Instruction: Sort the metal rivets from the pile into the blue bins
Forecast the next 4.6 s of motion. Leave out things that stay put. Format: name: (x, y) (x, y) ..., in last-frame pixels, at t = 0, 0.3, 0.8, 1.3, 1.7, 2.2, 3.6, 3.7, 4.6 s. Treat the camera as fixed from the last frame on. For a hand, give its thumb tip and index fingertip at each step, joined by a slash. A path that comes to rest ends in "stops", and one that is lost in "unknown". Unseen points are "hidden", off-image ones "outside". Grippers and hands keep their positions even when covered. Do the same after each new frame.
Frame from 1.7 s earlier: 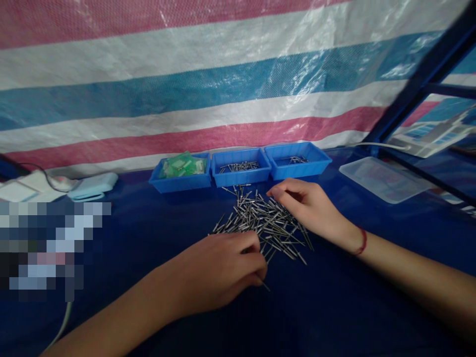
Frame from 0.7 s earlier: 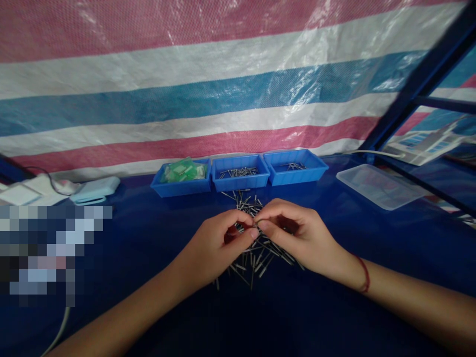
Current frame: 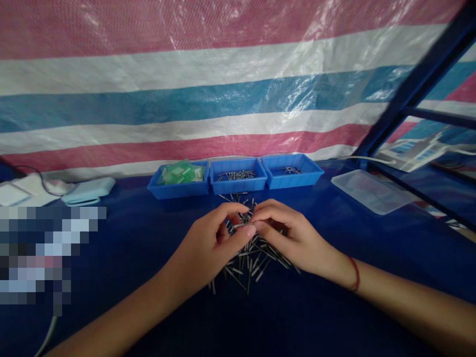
metal rivet pin: (244, 224) (286, 166) hidden hidden hidden hidden hidden hidden hidden
metal rivet pin: hidden hidden hidden (226, 218) (258, 220) (263, 221) (279, 167) (284, 167) hidden
left hand: (249, 228)/(247, 217) (243, 222)/(243, 208) (225, 223)/(226, 221) (229, 222)/(227, 222) (249, 218)/(243, 224) (261, 226)/(259, 243) (240, 211)/(237, 217) (236, 208)/(235, 212) (219, 226)/(213, 232)
right hand: (259, 221)/(253, 226) (296, 169)/(296, 165) (287, 183)/(286, 177) (275, 197)/(271, 191) (260, 228)/(255, 226) (267, 226)/(263, 224) (284, 179)/(280, 187) (290, 170)/(288, 182) (264, 206)/(278, 222)

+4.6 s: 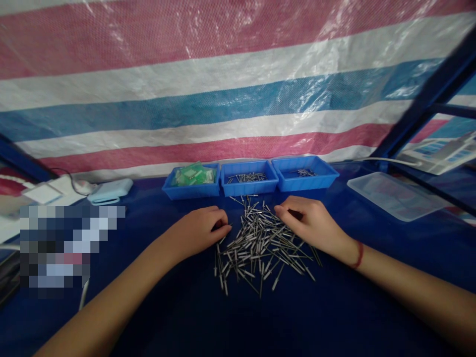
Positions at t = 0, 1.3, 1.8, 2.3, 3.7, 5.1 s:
metal rivet pin: (222, 238) (266, 229) (265, 225) (269, 227) (269, 195) hidden
left hand: (230, 228)/(225, 233) (261, 235)/(264, 233) (259, 227)/(265, 228) (264, 233)/(268, 240) (256, 220)/(253, 221) (239, 227)/(236, 233)
right hand: (276, 209)/(291, 225) (276, 231)/(275, 237) (271, 235)/(266, 228) (274, 230)/(271, 229) (284, 204)/(279, 208) (275, 221)/(270, 221)

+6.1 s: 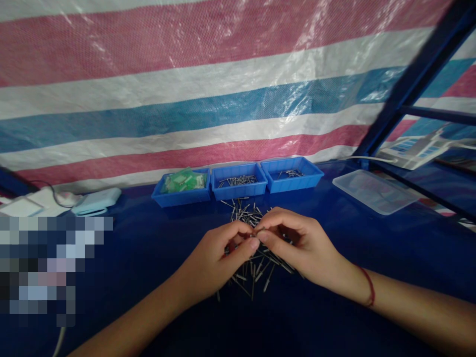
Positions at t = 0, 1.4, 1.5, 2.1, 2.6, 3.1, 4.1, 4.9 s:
metal rivet pin: (254, 233) (289, 174) hidden hidden hidden hidden hidden hidden
metal rivet pin: hidden hidden hidden (208, 258) (215, 225) (248, 228) (255, 232) (253, 209)
left hand: (258, 241)/(256, 247) (232, 220)/(234, 222) (219, 219)/(227, 218) (206, 256)/(213, 258) (210, 226)/(210, 230) (248, 235)/(249, 237) (257, 243)/(254, 241) (248, 230)/(242, 220)
right hand: (261, 236)/(257, 237) (292, 171)/(291, 187) (287, 177)/(287, 193) (267, 205)/(273, 220) (261, 220)/(265, 229) (257, 231)/(252, 228) (258, 234)/(253, 235) (268, 213)/(266, 224)

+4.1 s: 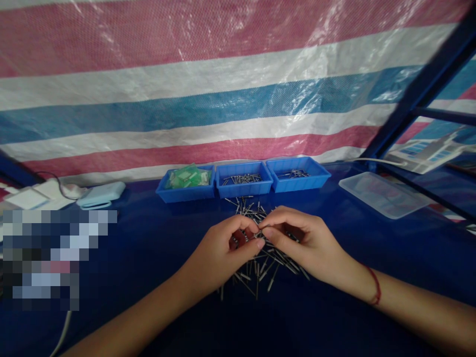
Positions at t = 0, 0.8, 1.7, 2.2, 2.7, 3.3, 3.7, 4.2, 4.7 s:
metal rivet pin: (261, 231) (260, 208) hidden hidden hidden hidden hidden hidden hidden
metal rivet pin: hidden hidden hidden (227, 236) (225, 225) (258, 226) (259, 230) (252, 227) (254, 220)
left hand: (263, 242)/(259, 240) (255, 228)/(248, 218) (233, 240)/(231, 239) (226, 238)/(224, 241) (220, 224)/(219, 232) (252, 233)/(254, 232) (255, 235)/(257, 233) (251, 231)/(252, 230) (251, 231)/(248, 224)
right hand: (265, 232)/(260, 234) (276, 212)/(273, 223) (276, 201)/(280, 217) (269, 215)/(282, 231) (265, 226)/(271, 236) (265, 231)/(263, 233) (266, 231)/(266, 233) (265, 231)/(262, 230) (267, 223)/(263, 224)

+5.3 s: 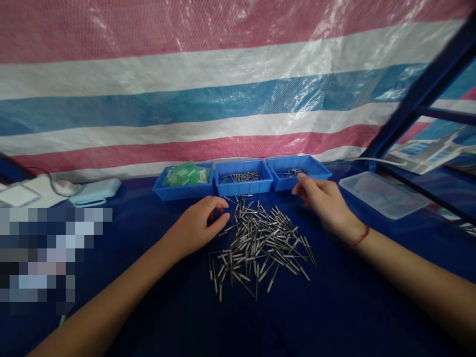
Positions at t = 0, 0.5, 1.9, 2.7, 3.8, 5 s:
metal rivet pin: hidden (231, 222) (253, 227) hidden hidden hidden
left hand: (228, 217)/(229, 211) (225, 222)/(225, 227) (252, 232)/(253, 229) (231, 212)/(231, 210) (249, 223)/(245, 227) (262, 234)/(261, 230)
right hand: (298, 174)/(295, 195) (283, 194)/(285, 212) (268, 229)/(265, 230) (306, 168)/(300, 182) (266, 231)/(262, 229) (270, 232)/(268, 231)

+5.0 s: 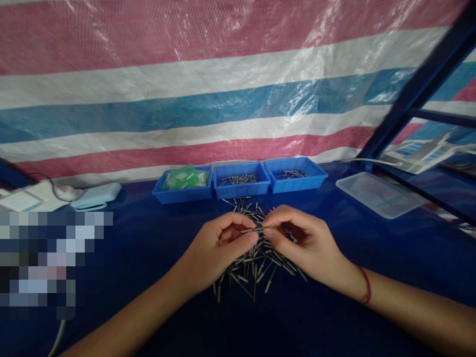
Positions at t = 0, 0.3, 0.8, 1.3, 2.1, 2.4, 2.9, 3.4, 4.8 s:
metal rivet pin: (254, 229) (250, 227) (246, 226) (288, 175) hidden hidden hidden hidden hidden
metal rivet pin: hidden hidden hidden hidden (230, 220) (232, 222) (242, 216) (257, 229) (250, 226)
left hand: (258, 235)/(257, 232) (254, 234)/(252, 228) (252, 229)/(246, 229) (233, 213)/(234, 206) (227, 220)/(235, 213) (229, 224)/(233, 222) (236, 218)/(238, 222) (257, 234)/(258, 236) (251, 231)/(249, 229)
right hand: (266, 233)/(264, 232) (264, 231)/(262, 232) (259, 235)/(253, 237) (301, 170)/(292, 183) (278, 190)/(274, 207) (278, 193)/(274, 210) (264, 222)/(260, 220) (263, 230)/(259, 230) (261, 231)/(255, 231)

